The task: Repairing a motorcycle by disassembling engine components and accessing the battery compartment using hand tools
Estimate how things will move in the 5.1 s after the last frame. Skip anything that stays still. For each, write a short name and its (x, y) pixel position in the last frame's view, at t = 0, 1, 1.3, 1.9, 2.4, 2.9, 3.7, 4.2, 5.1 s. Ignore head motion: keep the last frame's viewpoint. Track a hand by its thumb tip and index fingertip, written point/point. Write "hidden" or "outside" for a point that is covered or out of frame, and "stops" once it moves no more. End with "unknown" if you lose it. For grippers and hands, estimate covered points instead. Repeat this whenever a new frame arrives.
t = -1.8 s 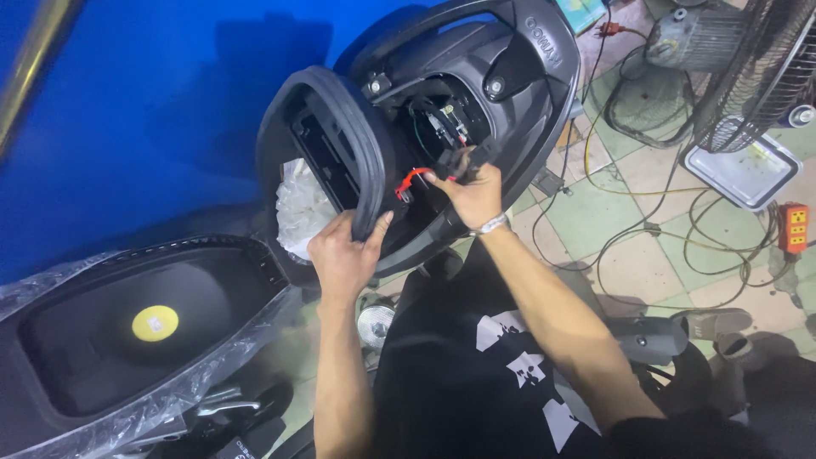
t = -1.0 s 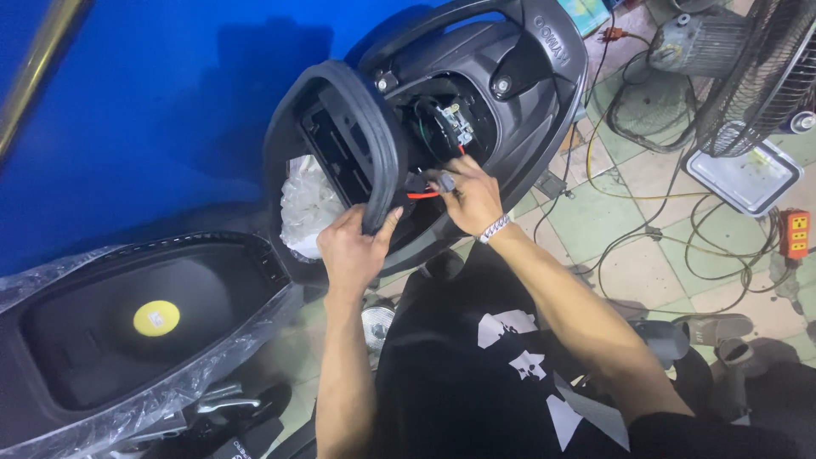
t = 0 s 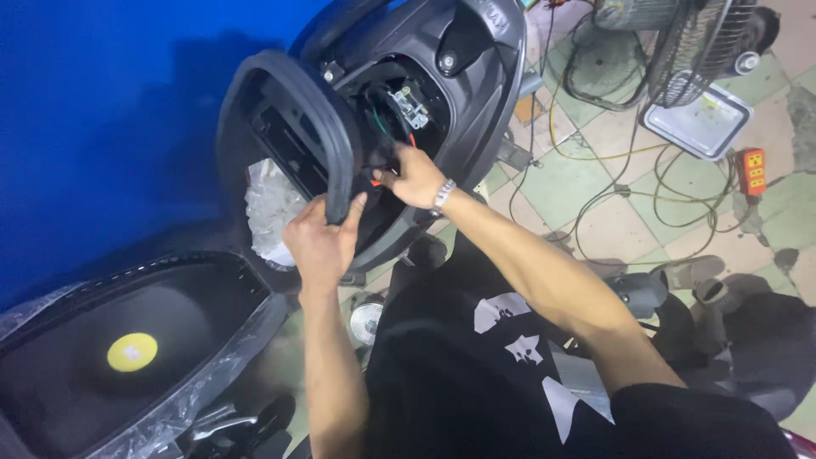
black under-seat storage bin: (288, 163) (297, 164) (299, 166) (297, 166) (302, 168) (315, 174) (300, 172) (303, 171) (314, 171)
red battery cable: (377, 182) (385, 182) (388, 183) (389, 179) (391, 184) (412, 171) (389, 173) (389, 173) (365, 177)
left hand: (366, 199)/(341, 205) (372, 197)/(348, 207) (373, 199)/(349, 209) (373, 200)/(349, 209) (380, 202)/(351, 203) (379, 201)/(354, 203) (373, 202)/(347, 218) (377, 199)/(350, 215) (388, 194)/(368, 187)
right hand: (372, 172)/(379, 167) (382, 179)/(384, 154) (387, 181)/(384, 165) (375, 168)/(376, 160) (376, 177)/(381, 165) (406, 161)/(409, 166) (381, 158)/(389, 142) (380, 128)/(386, 100) (402, 90)/(404, 85)

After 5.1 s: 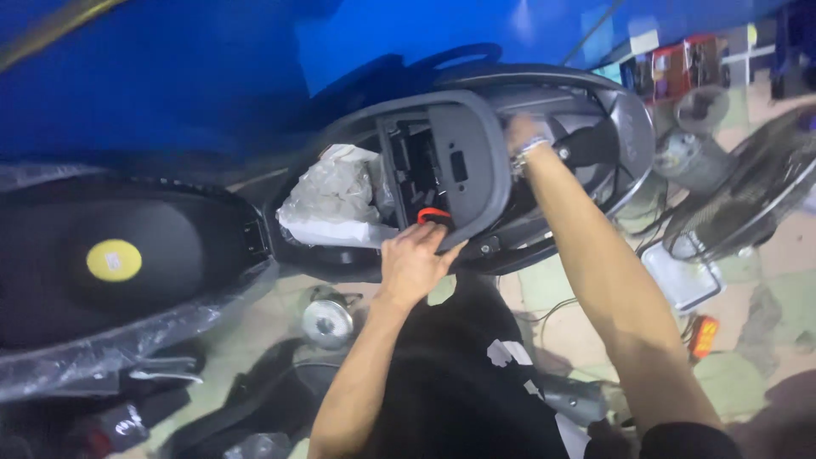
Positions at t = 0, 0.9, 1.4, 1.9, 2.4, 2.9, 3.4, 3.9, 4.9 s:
black under-seat storage bin: (383, 182) (403, 189) (394, 195) (394, 195) hidden hidden hidden hidden hidden
red battery cable: (431, 213) (465, 224) (474, 224) (474, 224) hidden hidden hidden hidden hidden
plastic-wrapped hinged scooter seat: (108, 274) (108, 274) (108, 274) (79, 315) (165, 299) (346, 251) (342, 292) stops
left hand: (462, 247)/(446, 232) (488, 250)/(484, 227) (467, 257)/(463, 234) outside (255, 350)/(181, 327) (450, 306)/(421, 288) (396, 392)/(383, 384) outside outside
right hand: (480, 145)/(483, 141) (518, 149)/(520, 108) (546, 157)/(537, 118) (433, 195)/(439, 159) (321, 325)/(319, 310) (433, 268)/(447, 259) (415, 354)/(417, 335) (467, 458)/(462, 454) outside

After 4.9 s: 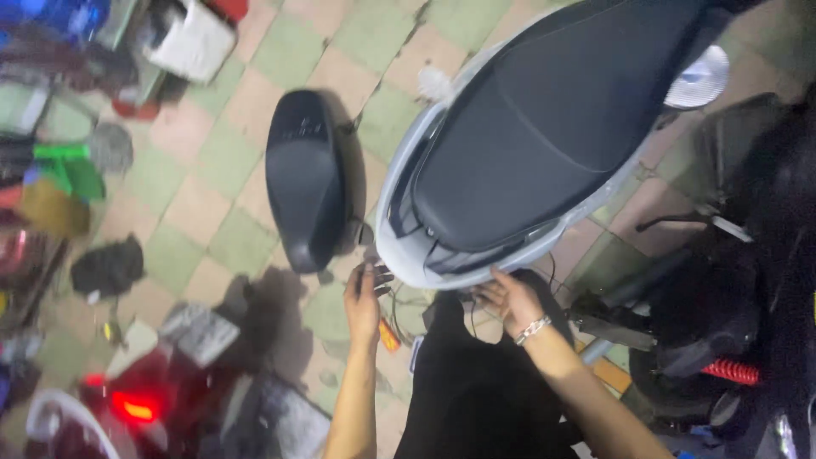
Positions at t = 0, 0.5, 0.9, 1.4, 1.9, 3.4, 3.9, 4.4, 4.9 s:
silver scooter with black seat: (574, 102) (574, 102) (566, 95) (570, 98) (600, 101) (586, 109) (642, 120) (631, 125) (634, 113)
folding metal passenger footpeg: (731, 228) (731, 228) (731, 228) (731, 228) (731, 228) (736, 250) (745, 244) stops
left hand: (372, 267)/(377, 260) (373, 225)/(373, 233) (372, 212)/(366, 221) (388, 187)/(387, 199) (420, 198)/(401, 211) unknown
right hand: (489, 265)/(487, 272) (461, 266)/(454, 277) (458, 258)/(453, 264) (462, 256)/(444, 274) (487, 263)/(474, 286) (706, 264)/(705, 265) (599, 320)/(612, 340) (530, 316)/(549, 337) (525, 271)/(508, 295)

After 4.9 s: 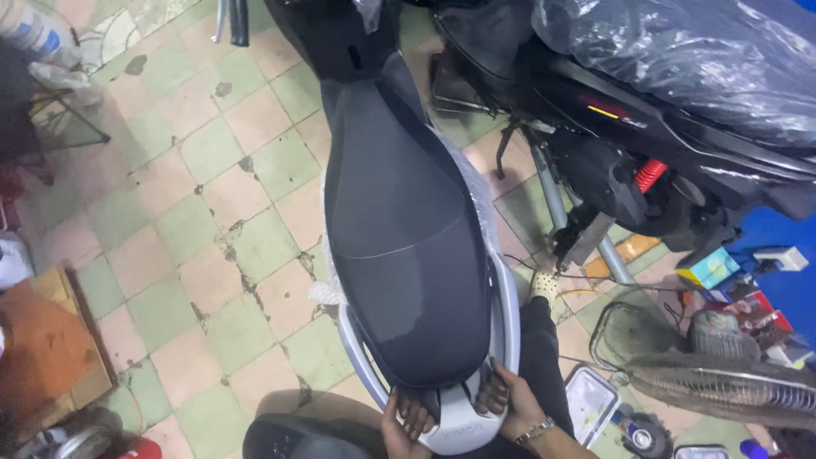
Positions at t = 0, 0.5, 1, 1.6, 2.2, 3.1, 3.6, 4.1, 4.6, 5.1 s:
silver scooter with black seat: (395, 191) (413, 177) (452, 156) (459, 154) (433, 125) stops
clear plastic seat cover: hidden hidden hidden hidden hidden (70, 85) (70, 85) (70, 85) (56, 83) (22, 22)
left hand: (396, 388)/(402, 417) (443, 372)/(445, 401) (533, 321)/(540, 345) (551, 321)/(556, 342) (445, 347)/(448, 340) (235, 276)/(243, 274) (47, 144)/(51, 142) outside (75, 82)/(77, 86) outside
right hand: (491, 359)/(508, 393) (528, 336)/(547, 360) (616, 270)/(638, 285) (627, 272)/(636, 289) (559, 311)/(573, 297) (306, 240)/(311, 237) (61, 60)/(73, 64) outside (29, 38)/(36, 42) outside

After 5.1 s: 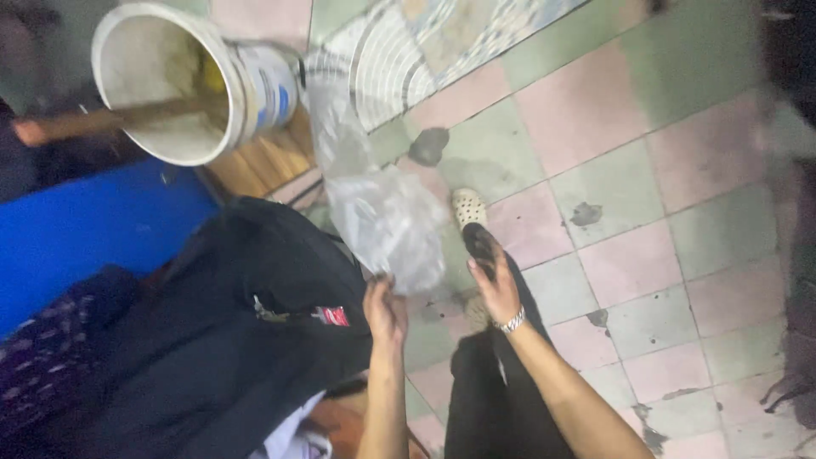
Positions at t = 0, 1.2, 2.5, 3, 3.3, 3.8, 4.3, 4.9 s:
clear plastic seat cover: (383, 217) outside outside outside outside outside outside outside
left hand: (391, 272)/(385, 272) outside outside outside outside outside outside outside
right hand: (468, 259)/(490, 242) outside outside outside outside outside outside outside

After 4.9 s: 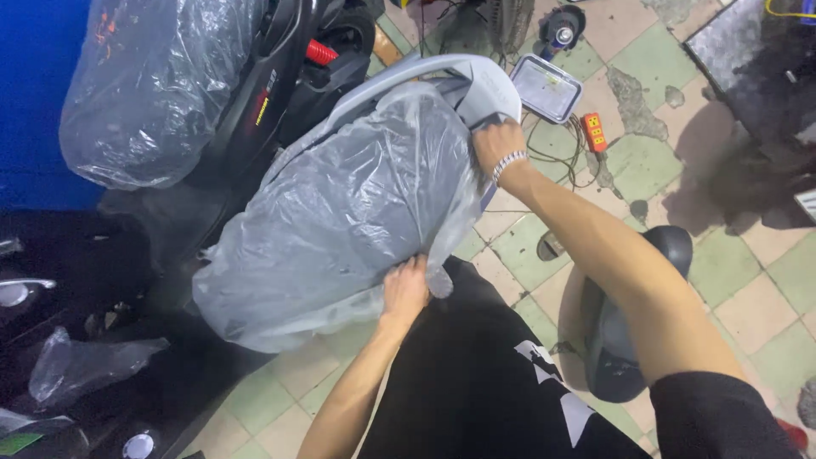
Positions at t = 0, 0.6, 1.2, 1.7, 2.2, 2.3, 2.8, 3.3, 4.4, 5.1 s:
clear plastic seat cover: (344, 223) (349, 232) (367, 219) (355, 214) (406, 217) (406, 217) (406, 217) hidden hidden hidden
left hand: (424, 277)/(423, 263) (423, 290)/(415, 270) (359, 113)/(350, 105) (364, 113)/(353, 119) (416, 101)/(396, 95) (446, 168)/(437, 163) (576, 301)/(571, 301) (781, 168)/(772, 169) outside outside
right hand: (485, 141)/(485, 149) (461, 233)/(465, 210) (446, 185)/(463, 150) (410, 122)/(423, 95) (452, 170)/(471, 129) (501, 227)/(520, 198) (555, 317)/(561, 310) (767, 215)/(759, 210) outside outside

